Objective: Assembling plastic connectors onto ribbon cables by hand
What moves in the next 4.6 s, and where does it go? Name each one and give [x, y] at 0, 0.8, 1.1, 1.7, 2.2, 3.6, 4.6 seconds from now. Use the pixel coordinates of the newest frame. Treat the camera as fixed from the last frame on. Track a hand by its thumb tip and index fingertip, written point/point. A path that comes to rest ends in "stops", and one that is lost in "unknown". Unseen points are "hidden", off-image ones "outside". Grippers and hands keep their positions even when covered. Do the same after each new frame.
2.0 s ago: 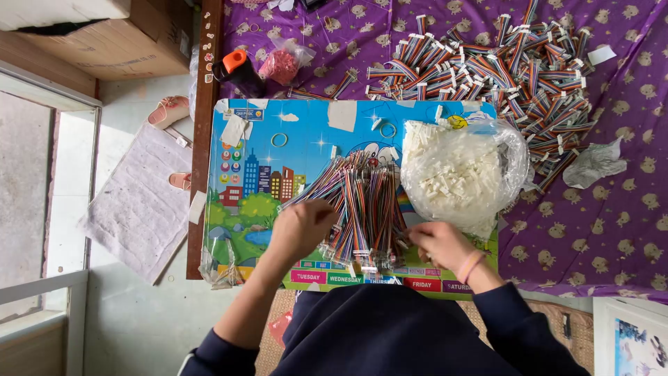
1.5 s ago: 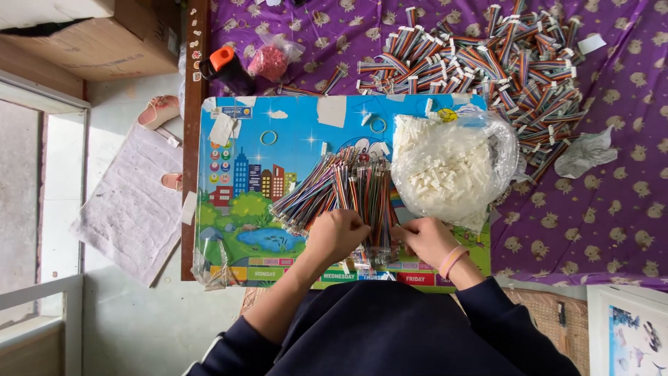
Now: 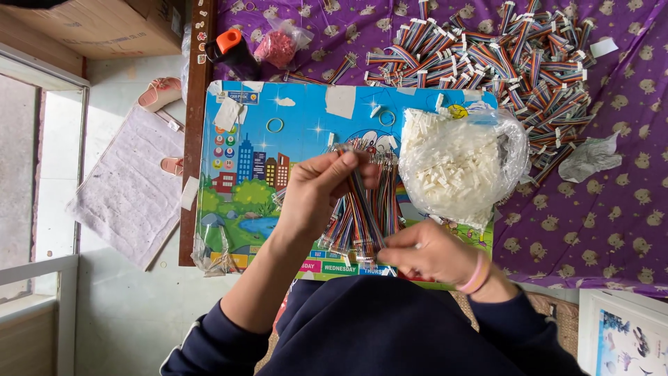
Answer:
multicolored ribbon cable: [362, 204] [345, 224] [351, 240] [342, 232] [342, 234] [315, 245] [313, 243]
handful of white plastic connectors: hidden [407, 210] [404, 214] [393, 230] [403, 228] [419, 226] hidden
left hand: [356, 152]/[368, 155] [367, 198]/[372, 204] [378, 227]/[382, 233] [372, 210]/[375, 220] [372, 223]/[376, 229] [369, 244]/[369, 246] [366, 238]/[364, 244]
right hand: [382, 254]/[382, 266] [406, 188]/[376, 179] [393, 183]/[376, 186] [380, 207]/[366, 205] [386, 209]/[373, 213] [385, 230]/[375, 219] [383, 230]/[375, 217]

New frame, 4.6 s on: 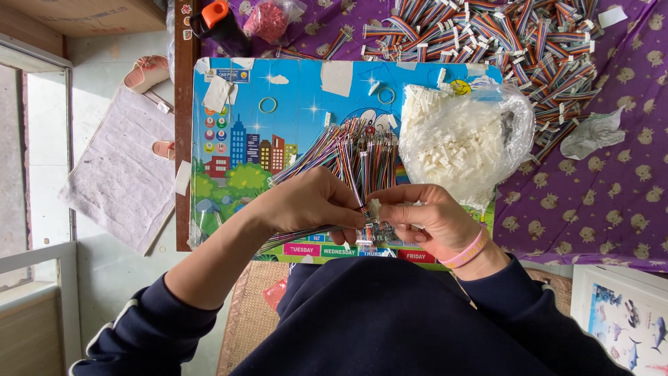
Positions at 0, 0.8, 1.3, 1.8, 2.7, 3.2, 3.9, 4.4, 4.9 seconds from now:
multicolored ribbon cable: [308, 231] [316, 240] [312, 232] [352, 193] [255, 149] stops
multicolored ribbon cable: hidden hidden hidden hidden [365, 158] [394, 215] [349, 174] [364, 229] [361, 233]
left hand: [363, 224]/[362, 230] [365, 225]/[361, 236] [355, 224]/[352, 238] [356, 195]/[347, 212] [365, 199]/[365, 212] [361, 175]/[393, 183] [356, 154]/[366, 168] [400, 196]/[392, 214] [401, 203]/[393, 224]
right hand: [381, 214]/[372, 201] [373, 223]/[368, 210] [364, 217]/[360, 214] [368, 198]/[365, 189] [369, 212]/[369, 220] [402, 264]/[405, 264] [377, 228]/[381, 234] [393, 168]/[387, 177] [392, 177]/[388, 178]

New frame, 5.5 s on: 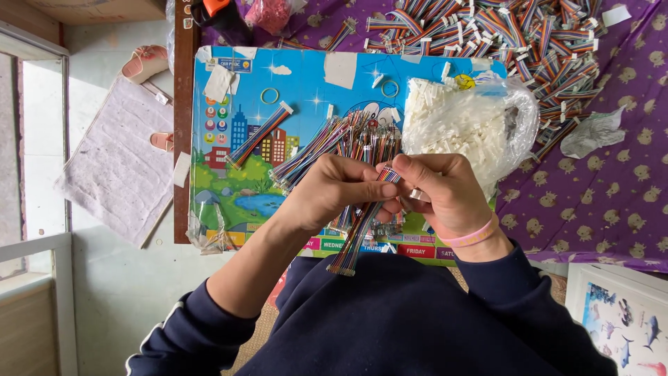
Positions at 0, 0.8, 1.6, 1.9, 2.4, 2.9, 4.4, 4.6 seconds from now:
multicolored ribbon cable: [362, 221] [353, 216] [348, 222] [340, 221] [328, 224] [324, 220] [315, 222] [317, 222]
handful of white plastic connectors: [416, 193] [421, 184] [413, 203] [417, 190] [415, 213] [420, 213] [415, 202] [414, 203]
left hand: [400, 191]/[394, 201] [388, 193]/[389, 200] [389, 202]/[390, 208] [382, 203]/[382, 209] [380, 217]/[381, 219] [379, 215]/[379, 217] [370, 211]/[367, 228] [374, 210]/[369, 226]
right hand: [392, 159]/[383, 166] [409, 163]/[392, 150] [396, 181]/[387, 175] [394, 185]/[388, 181] [397, 200]/[383, 190] [403, 200]/[389, 189] [380, 202]/[377, 198] [383, 204]/[380, 198]

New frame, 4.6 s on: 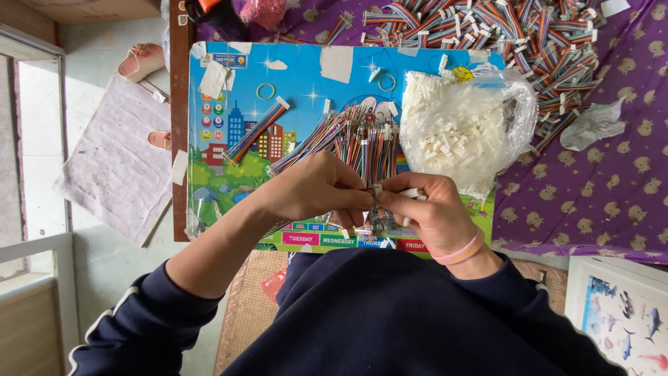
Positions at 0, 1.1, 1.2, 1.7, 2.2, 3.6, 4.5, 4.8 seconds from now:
multicolored ribbon cable: [313, 214] [361, 200] [363, 198] [353, 193] [324, 192] [330, 208] [326, 189] [329, 187]
left hand: [371, 201]/[365, 218] [369, 185]/[361, 205] [368, 185]/[362, 203] [364, 173]/[361, 189] [372, 177]/[366, 184] [366, 185]/[363, 192] [368, 181]/[365, 190] [370, 183]/[370, 189]

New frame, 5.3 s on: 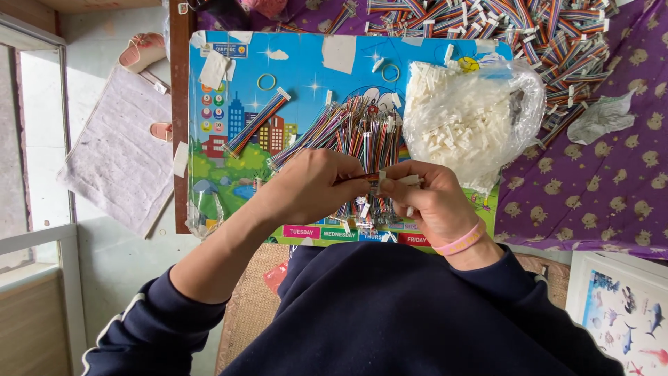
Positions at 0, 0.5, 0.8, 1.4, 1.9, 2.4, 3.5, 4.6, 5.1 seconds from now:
multicolored ribbon cable: [350, 182] [347, 175] [350, 173] [223, 90] stops
multicolored ribbon cable: hidden hidden hidden hidden [366, 169] [366, 167] [348, 165] [355, 204] [348, 194]
handful of white plastic connectors: [410, 184] [404, 184] [396, 180] [396, 196] [397, 209] [410, 216] [397, 214] [425, 201] [418, 188]
left hand: [364, 182]/[357, 193] [356, 178]/[351, 192] [355, 178]/[350, 189] [338, 198]/[329, 199] [348, 176]/[345, 187] [356, 170]/[355, 176] [335, 105]/[349, 112] [394, 171]/[394, 182] [380, 168]/[384, 170]
right hand: [381, 185]/[382, 180] [375, 181]/[374, 174] [368, 181]/[366, 176] [367, 179]/[367, 195] [365, 202]/[371, 219] [374, 201]/[364, 205] [369, 220]/[387, 238] [397, 143]/[385, 167] [410, 158]/[377, 153]

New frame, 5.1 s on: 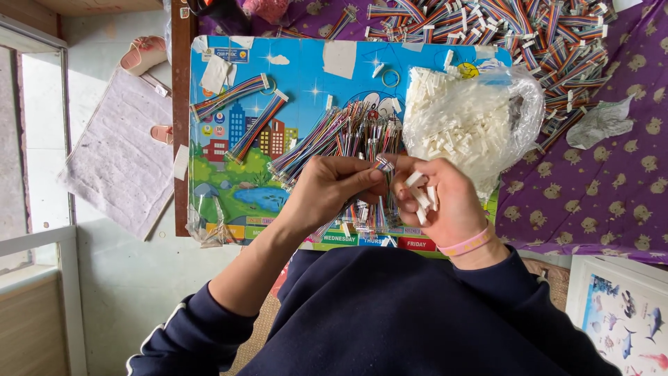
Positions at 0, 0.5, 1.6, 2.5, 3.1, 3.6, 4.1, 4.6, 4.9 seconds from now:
multicolored ribbon cable: [352, 201] [342, 209] [343, 214] [333, 222] [327, 218] stops
handful of white plastic connectors: [422, 194] [423, 206] [431, 206] [439, 204] [440, 207] [439, 209] [438, 210] stops
left hand: [384, 175]/[387, 177] [380, 181]/[383, 187] [384, 195]/[385, 199] [380, 211]/[382, 214] [379, 212]/[381, 213] [377, 213]/[377, 216] [378, 213]/[377, 216] [380, 213]/[379, 220] [376, 210]/[374, 218]
right hand: [413, 165]/[381, 159] [402, 158]/[388, 161] [391, 197]/[389, 192] [403, 193]/[390, 189] [401, 202]/[389, 192] [398, 198]/[388, 191] [399, 208]/[392, 200] [399, 205]/[392, 200] [393, 207]/[389, 200]

